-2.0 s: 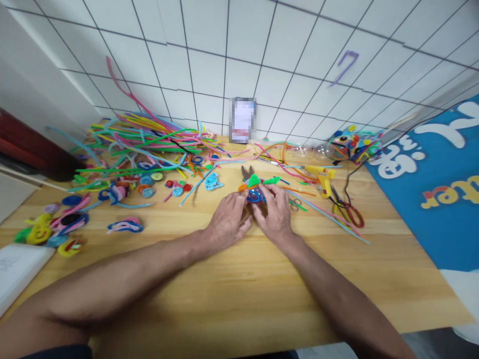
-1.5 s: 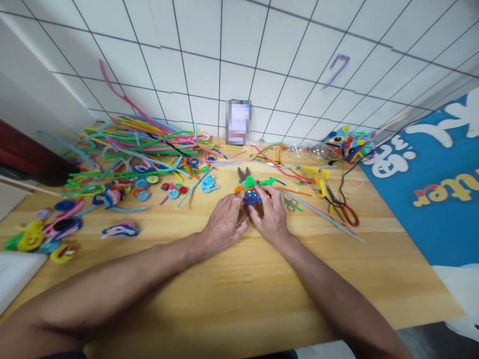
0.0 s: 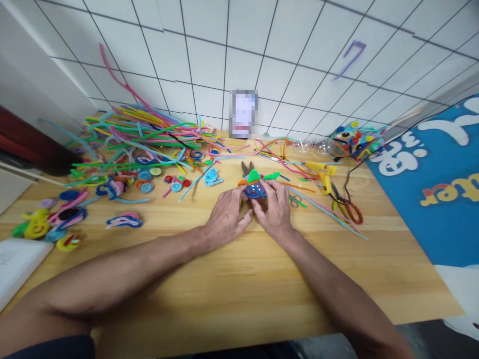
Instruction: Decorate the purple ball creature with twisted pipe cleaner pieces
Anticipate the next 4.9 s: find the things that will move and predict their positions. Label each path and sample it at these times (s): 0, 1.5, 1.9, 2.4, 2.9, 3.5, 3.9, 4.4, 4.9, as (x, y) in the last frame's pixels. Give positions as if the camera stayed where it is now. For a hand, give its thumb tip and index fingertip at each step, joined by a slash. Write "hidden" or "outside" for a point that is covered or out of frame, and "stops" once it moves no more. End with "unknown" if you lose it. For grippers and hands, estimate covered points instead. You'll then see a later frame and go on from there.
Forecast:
long orange pipe cleaner: (299, 187) (299, 189) (298, 180) (296, 177) (297, 178) (282, 187) (290, 200) (290, 199) (293, 201)
left hand: (248, 210)/(250, 194) (260, 185)/(256, 177) (257, 192)/(255, 181) stops
right hand: (254, 198)/(259, 178) (261, 197)/(269, 181) (270, 190)/(269, 187) (280, 184)/(278, 178) (278, 181)/(273, 181) (283, 189)/(272, 184) (278, 192)/(266, 185) stops

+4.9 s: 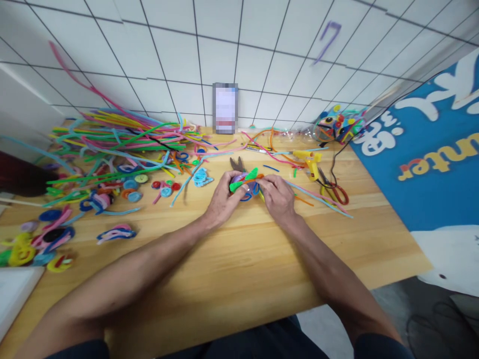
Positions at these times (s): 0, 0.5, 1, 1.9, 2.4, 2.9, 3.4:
purple ball creature with green and orange decorations: (244, 183) (246, 185) (245, 185) (244, 190) (245, 191) (246, 193) (246, 196)
long orange pipe cleaner: (283, 191) (278, 193) (278, 193) (285, 188) (286, 188) (283, 183) (283, 176)
left hand: (246, 186)/(243, 176) (242, 185)/(244, 175) (241, 189)/(244, 175) (249, 192)/(251, 179) (255, 188)/(252, 182) (256, 188)/(252, 182) (252, 193)/(249, 186)
right hand: (265, 185)/(253, 181) (265, 186)/(252, 181) (265, 188)/(252, 180) (263, 191)/(250, 183) (262, 191)/(249, 184) (261, 189)/(251, 183) (262, 186)/(260, 191)

